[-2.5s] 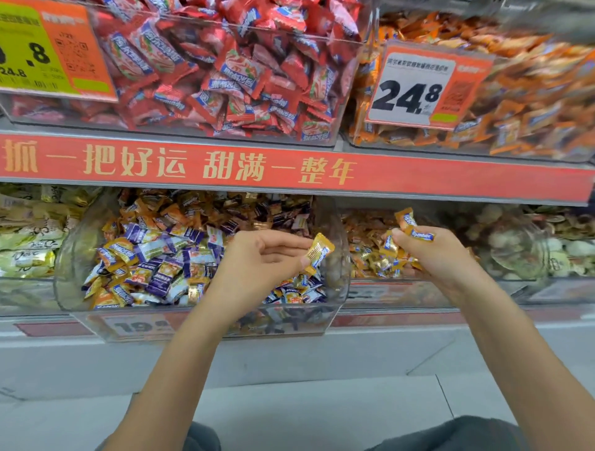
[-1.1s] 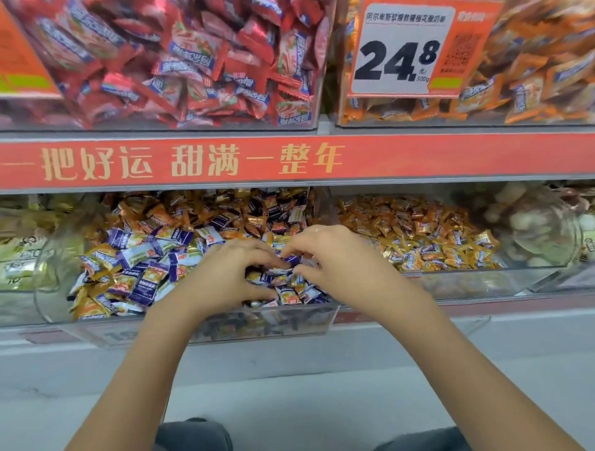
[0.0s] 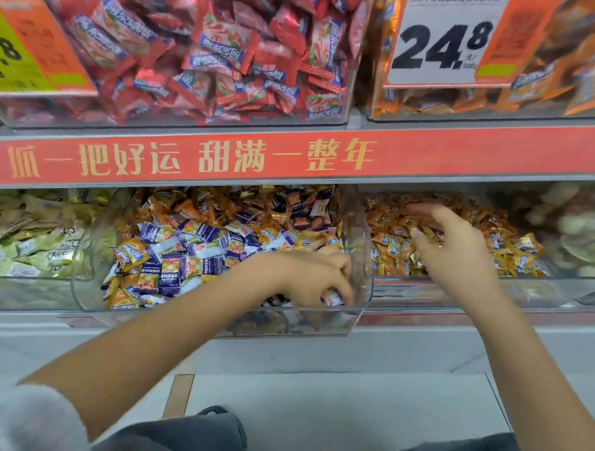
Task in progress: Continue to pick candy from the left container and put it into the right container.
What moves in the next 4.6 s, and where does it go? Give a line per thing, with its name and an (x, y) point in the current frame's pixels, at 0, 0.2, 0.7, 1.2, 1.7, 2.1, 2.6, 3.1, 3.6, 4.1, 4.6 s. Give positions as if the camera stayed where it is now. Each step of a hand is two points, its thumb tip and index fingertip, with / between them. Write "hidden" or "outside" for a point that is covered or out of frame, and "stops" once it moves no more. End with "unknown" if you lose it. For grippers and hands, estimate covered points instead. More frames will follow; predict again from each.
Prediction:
left hand: (325, 301)/(348, 303) (304, 294)/(312, 293) (276, 276)/(287, 274) (272, 274)/(282, 270) (276, 270)/(284, 268) (264, 267)/(278, 269) (266, 262)/(275, 257) (268, 262)/(278, 258) (262, 262)/(272, 254) (267, 264)/(275, 255) (287, 254)/(302, 227)
right hand: (414, 227)/(409, 204) (392, 241)/(382, 219) (383, 222)/(368, 215) (318, 288)/(310, 290) (401, 226)/(398, 221) (341, 248)/(311, 246) (325, 263)/(321, 245) (424, 242)/(414, 225) (291, 276)/(274, 263) (307, 250)/(293, 255) (262, 293)/(268, 286)

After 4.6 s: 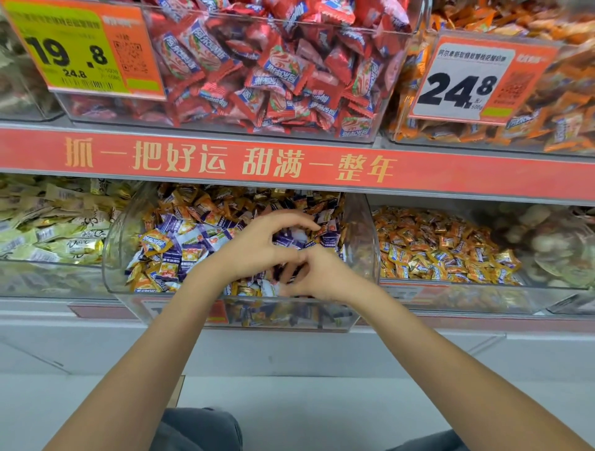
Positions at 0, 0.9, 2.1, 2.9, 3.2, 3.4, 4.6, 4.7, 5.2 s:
small bunch of orange candies: hidden hidden hidden hidden hidden hidden (302, 270) (299, 264) (318, 252)
purple wrapped candy: hidden hidden hidden hidden hidden hidden (278, 255) (276, 248) (292, 234)
left hand: (306, 253)/(320, 230) (288, 290)/(274, 296) (274, 293)/(285, 281) (251, 281)/(256, 280) (254, 283)/(258, 281) (251, 281)/(258, 281) (286, 259)/(291, 247) (283, 258)/(287, 243) (286, 234)/(295, 232)
right hand: (278, 289)/(283, 283) (275, 284)/(290, 308) (411, 224)/(405, 220) (301, 279)/(279, 300) (272, 288)/(263, 274) (274, 298)/(259, 286) (280, 258)/(275, 258) (281, 255)/(276, 253) (304, 236)/(295, 224)

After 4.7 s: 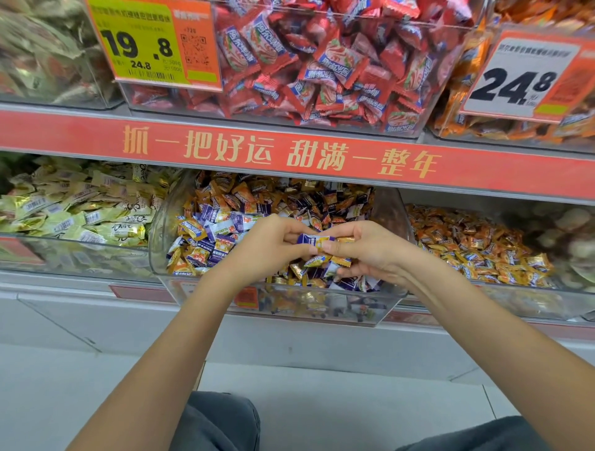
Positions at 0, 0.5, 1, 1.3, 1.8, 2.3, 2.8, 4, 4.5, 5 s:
small bunch of orange candies: (333, 257) (352, 245) (344, 233) (348, 228) hidden hidden hidden hidden hidden hidden
purple wrapped candy: (311, 240) (328, 226) (311, 218) (310, 224) hidden hidden hidden hidden hidden hidden
orange wrapped candy: hidden hidden hidden hidden hidden hidden hidden (308, 247) (476, 216) hidden
left hand: (317, 249)/(322, 235) (323, 226)/(331, 225) (328, 219)/(322, 225) (333, 237)/(322, 227) (338, 249)/(333, 207) (262, 269)/(267, 260) (266, 264)/(271, 256) (277, 263)/(281, 251) (282, 264)/(286, 255) (285, 273)/(296, 258)
right hand: (316, 247)/(310, 245) (339, 229)/(331, 217) (337, 212)/(332, 212) (343, 213)/(334, 211) (428, 244)/(417, 224) (299, 280)/(287, 261) (310, 273)/(296, 254) (307, 255)/(303, 248) (469, 222)/(467, 212) (302, 278)/(288, 282)

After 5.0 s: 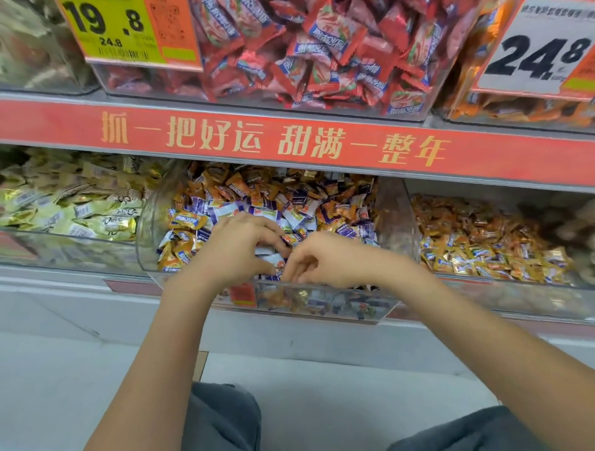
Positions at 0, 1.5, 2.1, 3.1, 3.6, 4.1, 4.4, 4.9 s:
left hand: (281, 269)/(292, 253) (267, 259)/(281, 244) (290, 274)/(293, 271) (286, 254)/(275, 253) (285, 264)/(283, 257) (315, 285)/(340, 272) (300, 276)/(313, 264) (287, 273)/(295, 268)
right hand: (298, 274)/(283, 278) (280, 282)/(307, 293) (297, 256)/(296, 269) (300, 252)/(289, 247) (288, 273)/(286, 264) (481, 234)/(484, 209) (322, 266)/(309, 280) (321, 281)/(317, 287)

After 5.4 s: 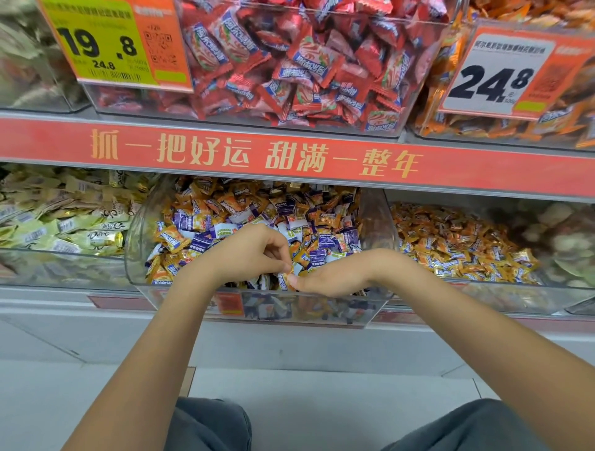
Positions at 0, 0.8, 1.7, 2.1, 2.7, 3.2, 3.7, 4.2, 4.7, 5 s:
orange wrapped candy: hidden (298, 264) (351, 228) (416, 236) hidden hidden hidden hidden hidden hidden
orange wrapped candy: hidden hidden hidden hidden hidden hidden (301, 267) (389, 233) hidden hidden
left hand: (290, 268)/(289, 270) (296, 249)/(296, 250) (339, 213)/(339, 214) (400, 223)/(403, 222) (345, 251)/(357, 242) (287, 285)/(309, 286) (296, 272)/(294, 263) (364, 251)/(360, 226) (272, 288)/(289, 282) (276, 284)/(289, 276)
right hand: (282, 278)/(291, 281) (343, 311)/(371, 298) (441, 217)/(447, 240) (447, 229)/(441, 207) (445, 248)/(426, 222) (344, 278)/(321, 276) (412, 223)/(412, 214) (398, 236)/(397, 232) (299, 304)/(284, 298) (351, 276)/(335, 293)

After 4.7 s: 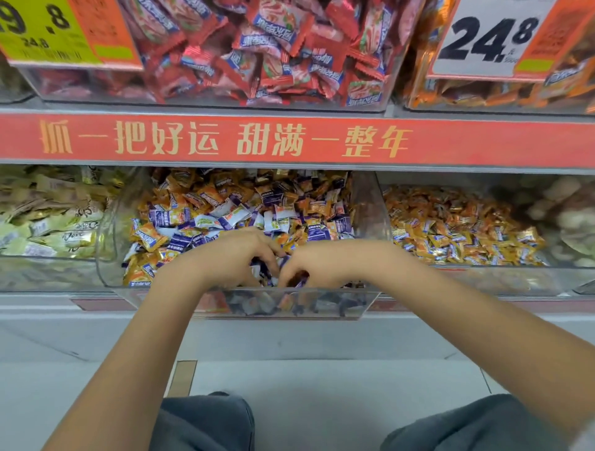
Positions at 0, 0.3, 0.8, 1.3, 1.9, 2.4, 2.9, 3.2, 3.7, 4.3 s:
orange wrapped candy: hidden hidden hidden hidden (272, 236) (268, 227) (260, 223) (269, 238) (258, 253) (258, 231)
small bunch of orange and purple candies: hidden hidden hidden hidden (293, 224) (292, 213) (298, 216) (307, 210) (296, 240) (291, 275)
left hand: (260, 283)/(279, 275) (264, 278)/(278, 269) (263, 280)/(281, 267) (264, 279)/(281, 265) (280, 258)/(278, 221) (272, 239)/(273, 220) (259, 231)/(254, 210) (266, 251)/(268, 235) (262, 265)/(265, 254) (262, 245)/(248, 228)
right hand: (288, 298)/(273, 293) (343, 266)/(327, 285) (310, 263)/(271, 277) (300, 267)/(269, 277) (270, 241)/(268, 228) (274, 231)/(260, 207) (280, 220)/(282, 211) (294, 211)/(289, 213) (276, 251)/(291, 244) (273, 284)/(275, 290)

